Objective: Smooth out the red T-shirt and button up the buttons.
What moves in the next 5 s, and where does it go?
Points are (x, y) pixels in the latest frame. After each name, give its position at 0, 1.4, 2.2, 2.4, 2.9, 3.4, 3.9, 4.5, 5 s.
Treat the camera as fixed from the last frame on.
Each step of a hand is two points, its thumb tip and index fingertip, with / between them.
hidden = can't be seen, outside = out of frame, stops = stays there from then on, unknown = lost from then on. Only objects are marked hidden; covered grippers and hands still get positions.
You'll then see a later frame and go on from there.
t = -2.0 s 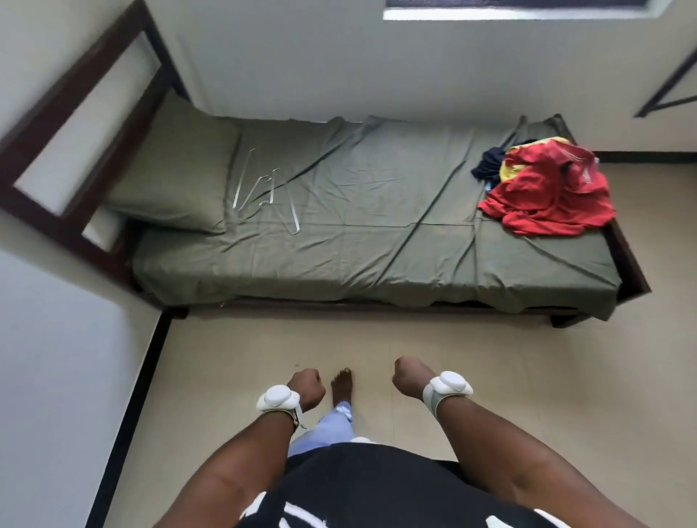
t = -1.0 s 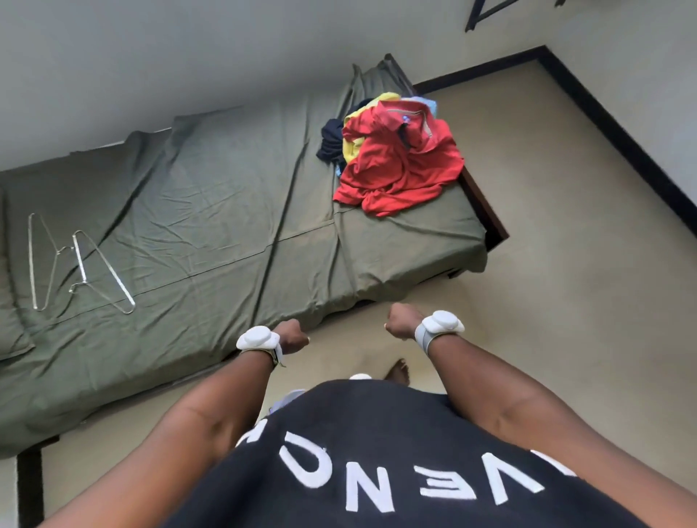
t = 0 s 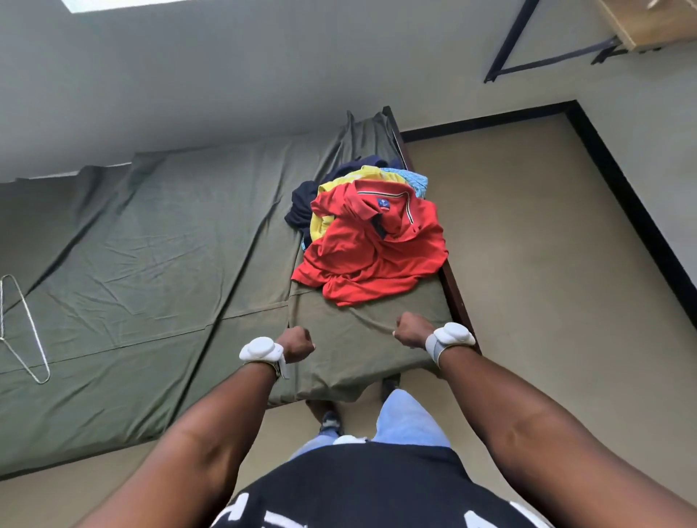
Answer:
red polo T-shirt: (372, 245) (383, 238) (289, 266) (257, 281) (199, 367) (98, 396) outside outside (9, 321)
left hand: (312, 345)/(307, 349) (358, 191)/(353, 181) (205, 216)/(211, 226) (160, 211)/(171, 240) (136, 363)/(98, 320) outside outside outside outside
right hand: (404, 333)/(406, 337) (401, 215)/(417, 207) (321, 226)/(331, 230) (321, 258)/(309, 234) (241, 276)/(248, 268) (94, 299)/(120, 286) (32, 312)/(31, 320) (7, 197)/(5, 204) (37, 277)/(44, 281)

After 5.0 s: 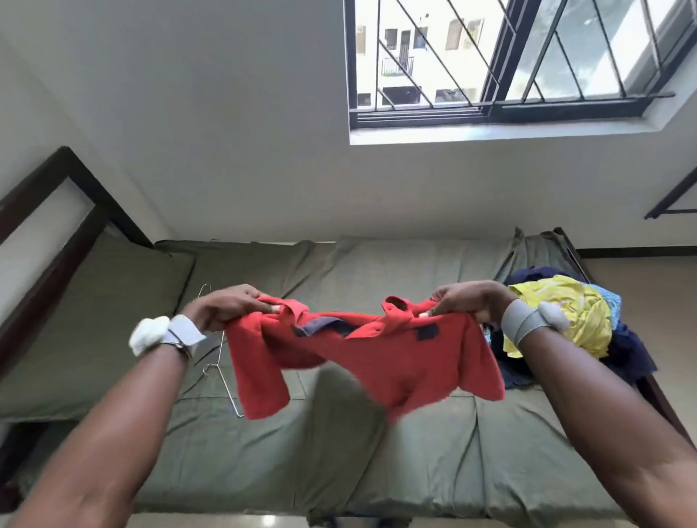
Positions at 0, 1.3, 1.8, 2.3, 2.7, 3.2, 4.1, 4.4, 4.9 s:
red polo T-shirt: (365, 354) (345, 363) (349, 372) (353, 403) (353, 398) (351, 390) stops
left hand: (275, 313)/(281, 312) (295, 449)/(296, 438) (282, 474)/(287, 464) (306, 447)/(306, 453) (307, 335)/(302, 317) (280, 331)/(279, 325) (352, 338)/(349, 328) (353, 347)/(357, 344) (354, 344)/(358, 345)
right hand: (424, 322)/(426, 327) (388, 463)/(396, 451) (406, 469)/(414, 467) (398, 483)/(399, 488) (404, 341)/(413, 321) (428, 330)/(434, 327) (372, 334)/(382, 318) (360, 341)/(366, 346) (363, 341)/(363, 345)

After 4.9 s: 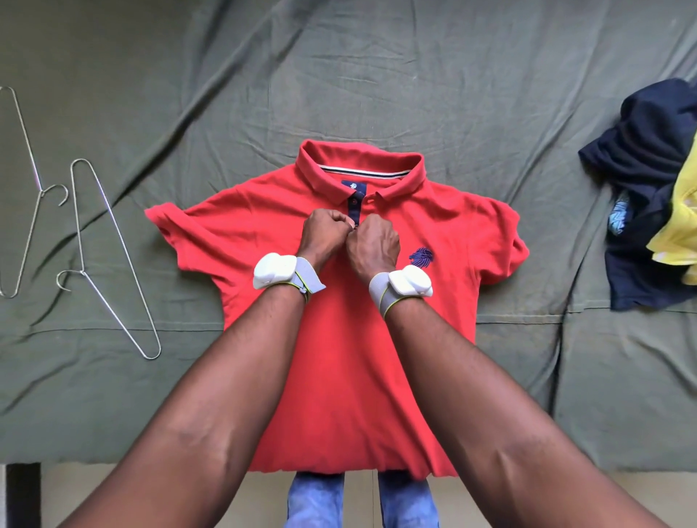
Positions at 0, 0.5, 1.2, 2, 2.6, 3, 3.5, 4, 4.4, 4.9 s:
left hand: (348, 230)/(356, 231) (353, 230)/(353, 234) (354, 233)/(359, 235) (357, 234)/(358, 236) (349, 234)/(354, 239) (351, 228)/(352, 230) (342, 195)/(346, 180) (354, 193)/(348, 192) (346, 198)/(345, 203) (349, 197)/(346, 203)
right hand: (366, 226)/(367, 230) (364, 236)/(366, 242) (360, 243)/(361, 234) (360, 242)/(360, 236) (361, 234)/(355, 234) (364, 236)/(363, 234) (355, 186)/(369, 204) (364, 210)/(356, 206) (358, 214)/(357, 207) (357, 214)/(360, 207)

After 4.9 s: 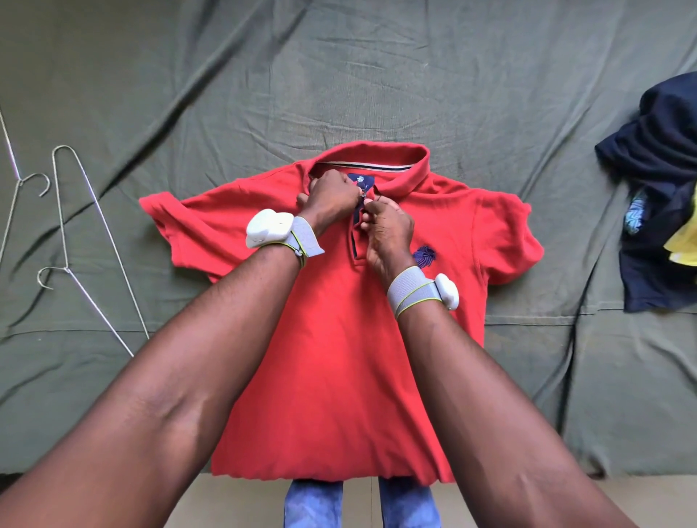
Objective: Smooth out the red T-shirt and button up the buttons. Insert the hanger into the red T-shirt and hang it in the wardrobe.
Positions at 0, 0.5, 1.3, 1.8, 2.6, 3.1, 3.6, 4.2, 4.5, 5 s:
red polo T-shirt: (346, 316) (346, 315) (349, 316) (355, 320) (362, 323) (364, 329) (354, 326) (364, 326) stops
silver wire hanger: (94, 256) (94, 256) (94, 256) (94, 256) (94, 256) (94, 256) (94, 256) (99, 263) (92, 266) (177, 227)
left hand: (356, 191)/(352, 198) (360, 198)/(361, 202) (358, 198)/(351, 213) (352, 185)/(348, 185) (301, 211)/(258, 171) (333, 253)/(313, 219) (257, 278)/(249, 248) (75, 293)/(85, 306) (55, 267)/(73, 283) (117, 200)/(142, 218)
right hand: (363, 210)/(367, 202) (362, 204)/(364, 201) (360, 208)/(363, 213) (367, 195)/(364, 190) (479, 222)/(498, 222) (575, 186)/(582, 212) (488, 274)/(507, 254) (121, 324)/(133, 317) (91, 339)/(113, 336) (170, 279)/(180, 259)

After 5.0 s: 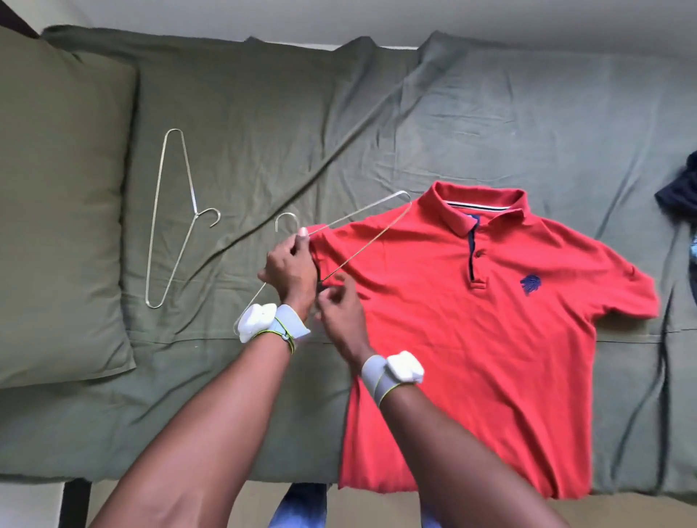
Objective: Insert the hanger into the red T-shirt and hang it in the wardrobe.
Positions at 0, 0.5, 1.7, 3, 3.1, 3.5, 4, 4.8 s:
red polo T-shirt: (474, 340) (460, 342) (465, 337) (460, 336) (461, 335) (463, 335) (463, 339) (524, 421)
silver wire hanger: (325, 253) (420, 191) (455, 192) (482, 205) (472, 201) (488, 193) (471, 200) (535, 238)
left hand: (300, 228)/(309, 244) (438, 158)/(426, 165) (459, 179)/(456, 179) (438, 187)/(433, 196) (445, 191)/(440, 199) (425, 195)/(422, 194) (422, 206)/(419, 203) (402, 282)/(411, 281)
right hand: (331, 292)/(336, 277) (548, 199)/(543, 207) (502, 183)/(495, 173) (504, 194)/(505, 205) (493, 191)/(493, 200) (450, 188)/(448, 192) (496, 194)/(498, 203) (670, 278)/(677, 295)

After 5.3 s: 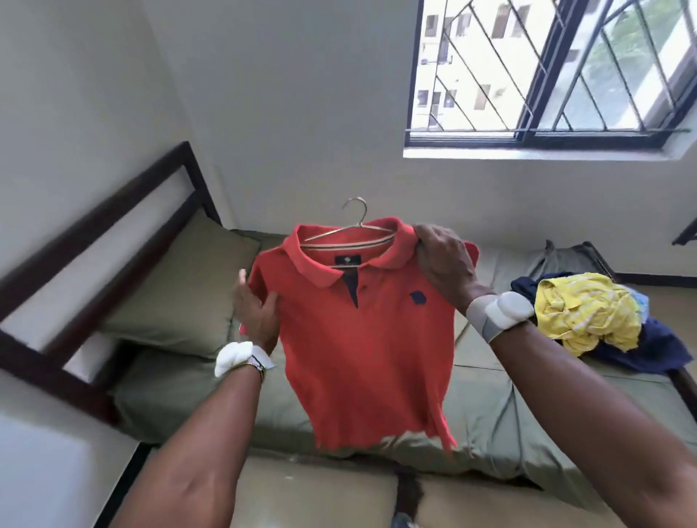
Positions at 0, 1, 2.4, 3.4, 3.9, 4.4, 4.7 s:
red polo T-shirt: (365, 337) (46, 334) hidden hidden hidden hidden hidden
silver wire hanger: (354, 233) outside hidden hidden hidden hidden hidden
left hand: (278, 289)/(250, 278) outside unknown
right hand: (423, 242)/(417, 240) (71, 83)/(115, 121) unknown

